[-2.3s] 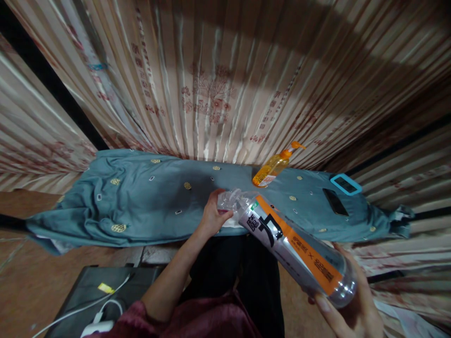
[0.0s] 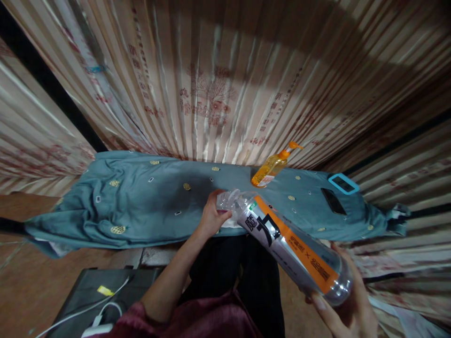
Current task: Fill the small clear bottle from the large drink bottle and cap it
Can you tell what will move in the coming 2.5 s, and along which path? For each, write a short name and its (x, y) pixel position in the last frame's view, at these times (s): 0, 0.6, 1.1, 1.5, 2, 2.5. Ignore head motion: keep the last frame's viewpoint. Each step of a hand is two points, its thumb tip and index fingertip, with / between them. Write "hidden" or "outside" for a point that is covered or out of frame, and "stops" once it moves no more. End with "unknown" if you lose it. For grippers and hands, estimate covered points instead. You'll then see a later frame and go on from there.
right hand: (308, 280)/(336, 247) (309, 281)/(338, 248) (311, 289)/(337, 250) (306, 281)/(332, 249) (307, 278)/(329, 248) (304, 276)/(323, 247)

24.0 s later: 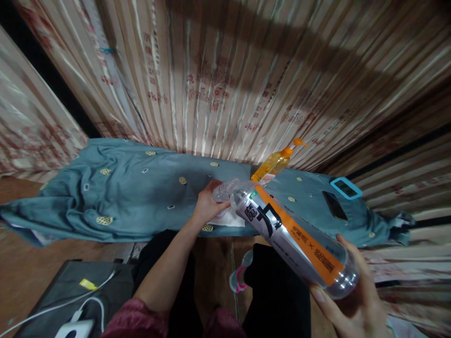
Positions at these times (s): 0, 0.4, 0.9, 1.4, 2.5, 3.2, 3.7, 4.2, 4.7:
large clear drink bottle with orange and silver label: (288, 237) (290, 239) (291, 239) (294, 242) stops

